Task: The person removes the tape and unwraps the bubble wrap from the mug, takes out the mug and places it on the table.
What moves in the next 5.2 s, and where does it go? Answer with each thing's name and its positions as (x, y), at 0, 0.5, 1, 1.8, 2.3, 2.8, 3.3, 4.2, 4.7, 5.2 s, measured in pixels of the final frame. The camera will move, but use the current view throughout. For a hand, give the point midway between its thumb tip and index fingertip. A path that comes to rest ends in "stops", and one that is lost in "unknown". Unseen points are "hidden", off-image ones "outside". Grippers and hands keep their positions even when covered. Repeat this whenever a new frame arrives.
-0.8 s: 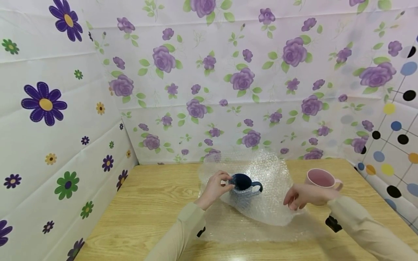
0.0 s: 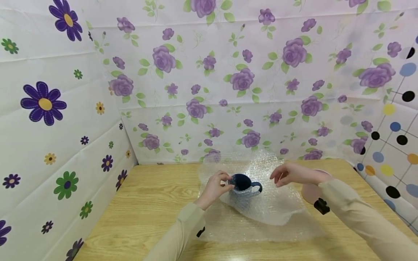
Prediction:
left hand: (230, 181) (230, 182) (230, 181) (230, 181) (230, 181) (231, 176) (231, 175) (220, 178) (216, 186) (213, 195)
right hand: (269, 180) (253, 172) (245, 173) (243, 177) stops

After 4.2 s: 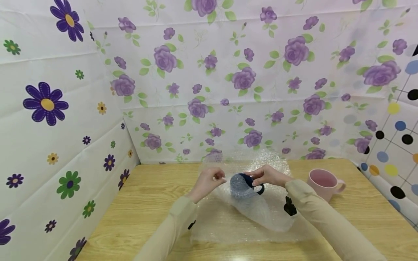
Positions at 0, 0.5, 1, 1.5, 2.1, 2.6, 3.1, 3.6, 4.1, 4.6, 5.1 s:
left hand: (222, 178) (217, 186) (215, 195) (209, 207) (208, 203) stops
right hand: (244, 177) (245, 178) (245, 178) (245, 177) (245, 177) (245, 177) (248, 177) (254, 180) (253, 183) (254, 185) (258, 185)

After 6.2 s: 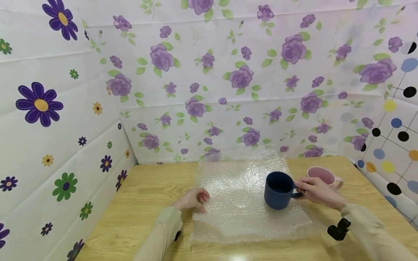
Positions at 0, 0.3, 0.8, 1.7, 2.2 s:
dark blue mug: (279, 190) (289, 191) (313, 194) (331, 205) (332, 206)
right hand: (294, 186) (305, 187) (328, 188) (345, 198) (345, 199)

